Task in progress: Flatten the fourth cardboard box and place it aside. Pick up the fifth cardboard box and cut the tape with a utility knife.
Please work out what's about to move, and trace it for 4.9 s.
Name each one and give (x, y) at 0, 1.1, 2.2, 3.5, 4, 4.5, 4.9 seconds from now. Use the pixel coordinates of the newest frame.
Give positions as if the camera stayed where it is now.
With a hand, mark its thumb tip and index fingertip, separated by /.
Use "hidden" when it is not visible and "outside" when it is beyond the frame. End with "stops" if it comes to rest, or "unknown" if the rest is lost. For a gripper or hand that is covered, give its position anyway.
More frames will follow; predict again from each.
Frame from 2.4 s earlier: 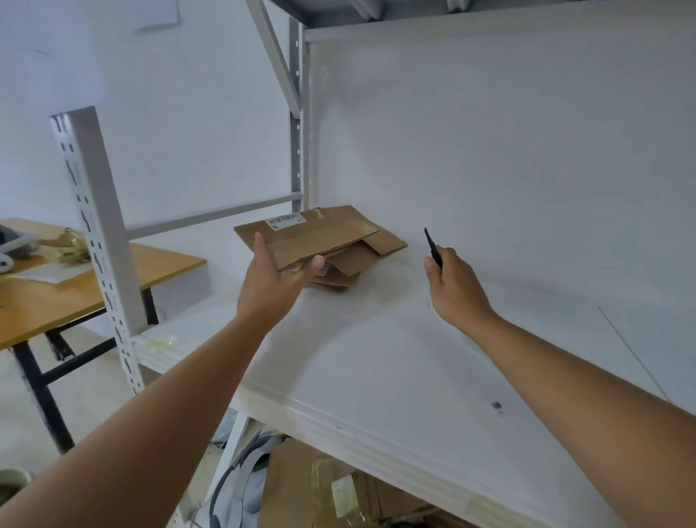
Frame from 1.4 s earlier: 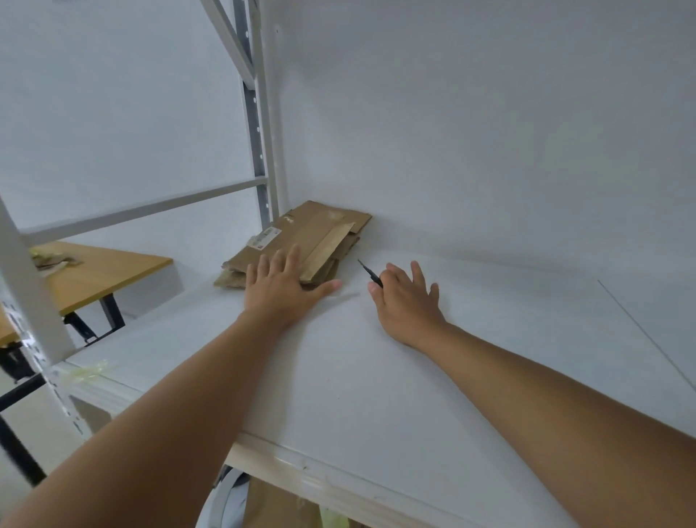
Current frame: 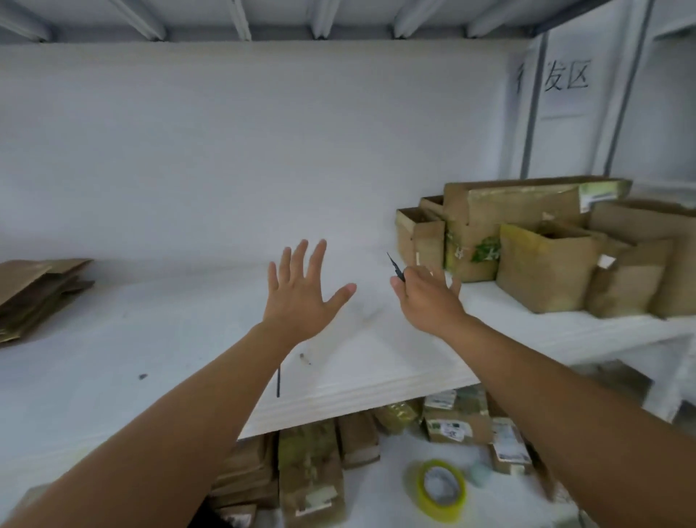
small cardboard box with yellow tape: (547, 267) (531, 251) (223, 288) (234, 265) (239, 275) (221, 267) (223, 269)
black utility knife: (399, 272) (501, 248) (248, 274) (281, 254) (284, 251) (268, 257) (240, 273)
left hand: (352, 284)/(319, 239) (449, 284)/(418, 247) (218, 312)/(176, 287) (220, 290)/(203, 261) (233, 305)/(205, 254) (225, 293)/(192, 250) (233, 299)/(203, 245)
right hand: (397, 277)/(404, 286) (499, 252)/(511, 261) (239, 281)/(248, 277) (272, 257)/(279, 273) (277, 257)/(281, 273) (265, 260)/(264, 244) (244, 275)/(244, 266)

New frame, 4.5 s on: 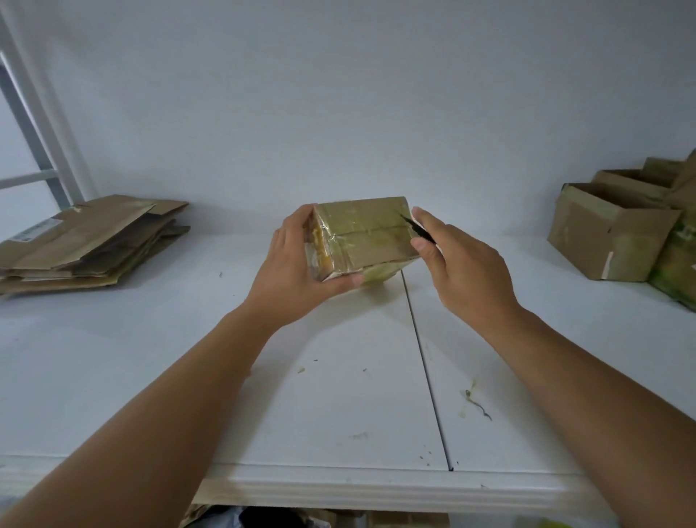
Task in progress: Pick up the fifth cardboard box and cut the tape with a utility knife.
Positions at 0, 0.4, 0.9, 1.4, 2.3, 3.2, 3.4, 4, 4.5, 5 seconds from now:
small cardboard box with yellow tape: (361, 240) (368, 243) (370, 245) (371, 250) (368, 248) (354, 244) (350, 247) (347, 240) (349, 251) (352, 244)
black utility knife: (422, 232) (383, 250) (381, 251) (374, 254) (383, 249) (422, 239) (418, 243) (388, 247) (384, 259) (387, 259)
left hand: (362, 277)/(318, 208) (373, 287)/(335, 203) (369, 292)/(340, 204) (370, 300)/(340, 213) (358, 293)/(333, 222) (333, 285)/(313, 217) (328, 284)/(311, 217) (359, 277)/(326, 197) (347, 295)/(335, 207) (349, 285)/(335, 212)
right hand: (421, 237)/(415, 212) (392, 255)/(387, 241) (396, 257)/(389, 246) (406, 251)/(385, 240) (434, 258)/(395, 237) (455, 249)/(440, 242) (452, 255)/(437, 247) (389, 258)/(388, 240) (381, 268)/(373, 239) (384, 267)/(375, 237)

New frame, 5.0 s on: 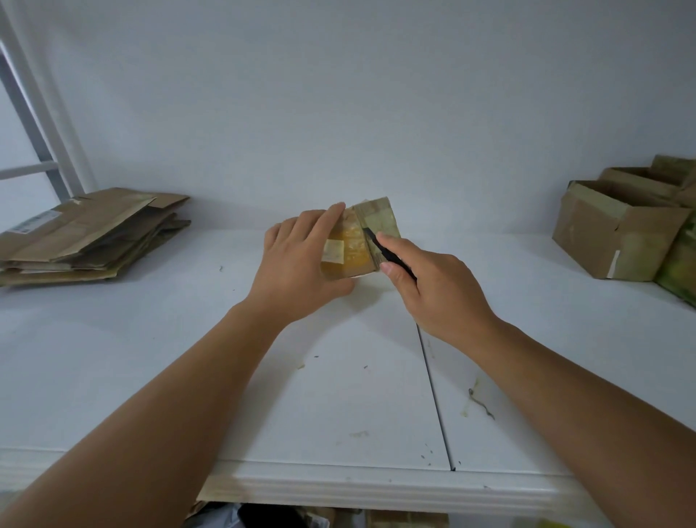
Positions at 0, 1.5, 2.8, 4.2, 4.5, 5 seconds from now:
black utility knife: (389, 255) (389, 255) (382, 266) (416, 238) (398, 245) (393, 243)
left hand: (351, 281)/(337, 206) (351, 286)/(339, 210) (345, 274)/(319, 201) (311, 282)/(302, 206) (326, 279)/(297, 200) (334, 282)/(308, 205)
right hand: (386, 262)/(378, 232) (386, 261)/(375, 233) (381, 271)/(367, 244) (416, 249)/(417, 253) (399, 259)/(401, 267) (390, 256)/(390, 264)

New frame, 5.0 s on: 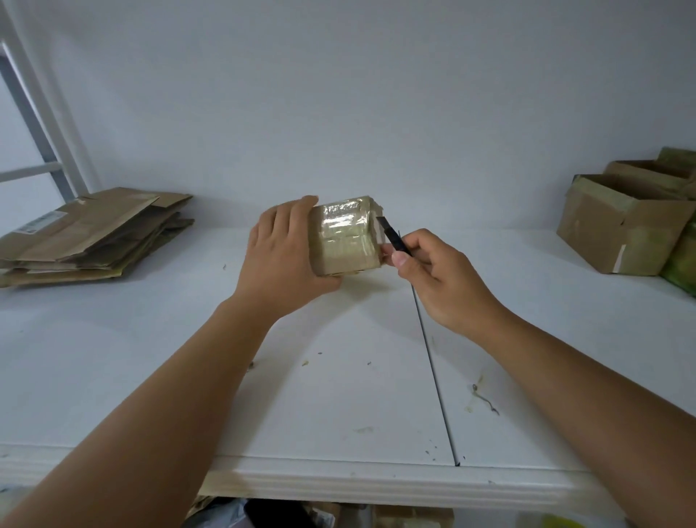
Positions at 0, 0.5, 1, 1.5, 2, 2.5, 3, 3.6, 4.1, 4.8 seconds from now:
black utility knife: (396, 240) (395, 246) (398, 244) (397, 244) (396, 251) (392, 252) (390, 255) (386, 265) (400, 253) (402, 237)
left hand: (337, 279)/(310, 202) (341, 287)/(328, 209) (347, 284)/(330, 202) (347, 285)/(331, 204) (351, 280)/(327, 202) (351, 281)/(325, 202) (351, 277)/(320, 200) (337, 268)/(301, 196) (337, 269)/(304, 205) (342, 283)/(324, 203)
right hand: (393, 253)/(393, 260) (394, 257)/(391, 256) (398, 255)/(390, 227) (400, 255)/(389, 228) (396, 258)/(385, 235) (393, 259)/(382, 237) (392, 261)/(378, 240) (390, 269)/(375, 246) (400, 261)/(393, 233) (400, 249)/(411, 260)

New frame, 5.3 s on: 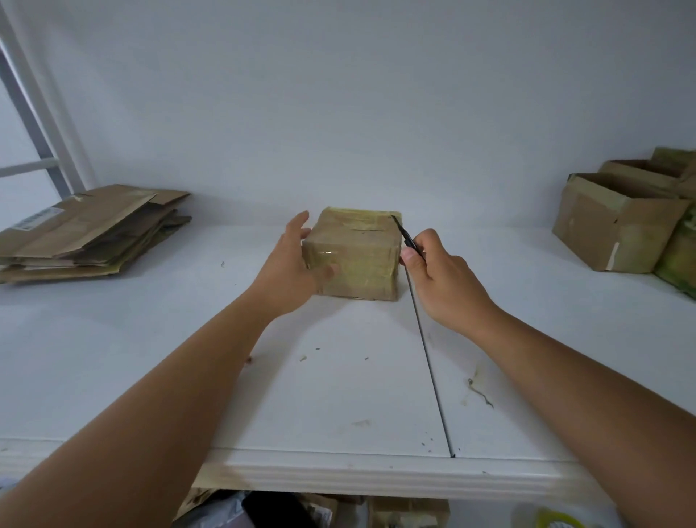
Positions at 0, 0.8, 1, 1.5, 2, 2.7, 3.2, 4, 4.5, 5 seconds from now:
small cardboard box with yellow tape: (355, 254) (352, 254) (351, 254) (350, 255) (351, 255) (356, 255) (370, 259) (359, 270) (360, 280) (362, 289)
black utility knife: (409, 240) (396, 253) (396, 254) (403, 253) (416, 236) (402, 243) (418, 234) (409, 269) stops
left hand: (337, 266)/(305, 211) (321, 269)/(313, 229) (321, 267)/(314, 227) (333, 274)/(310, 224) (316, 221)/(307, 240) (338, 254)/(321, 229) (353, 260)/(337, 218) (335, 268)/(304, 291) (343, 300)/(327, 280) (350, 321)/(342, 280)
right hand: (405, 249)/(416, 260) (393, 262)/(407, 270) (393, 263)/(406, 271) (396, 258)/(409, 267) (409, 242)/(418, 258) (386, 252)/(410, 256) (390, 270)/(428, 246) (384, 307)/(393, 274) (383, 293)/(389, 257) (393, 282)/(403, 281)

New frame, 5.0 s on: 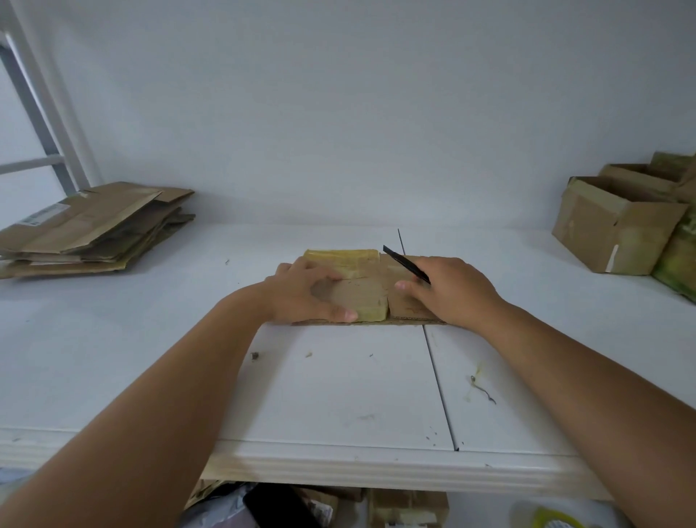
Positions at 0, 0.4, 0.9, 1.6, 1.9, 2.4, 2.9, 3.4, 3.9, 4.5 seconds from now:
small cardboard box with yellow tape: (367, 287) (365, 290) (366, 290) (373, 266) (376, 252) (376, 252) (378, 248) (379, 249) (370, 233) (167, 298)
black utility knife: (409, 266) (403, 277) (403, 276) (403, 261) (408, 254) (408, 258) (446, 231) (441, 235) (441, 223) (229, 265)
left hand: (355, 318)/(346, 279) (364, 326)/(348, 283) (363, 325)/(350, 278) (369, 324)/(358, 248) (372, 317)/(355, 233) (370, 316)/(351, 237) (368, 309)/(350, 225) (337, 271)/(313, 201) (336, 263)/(325, 210) (140, 328)/(123, 283)
right hand: (397, 281)/(406, 280) (386, 291)/(396, 292) (379, 304)/(386, 284) (384, 302)/(397, 263) (390, 303)/(415, 257) (392, 298)/(414, 255) (416, 263)/(445, 242) (420, 263)/(446, 260) (414, 248)/(443, 252) (202, 302)/(228, 275)

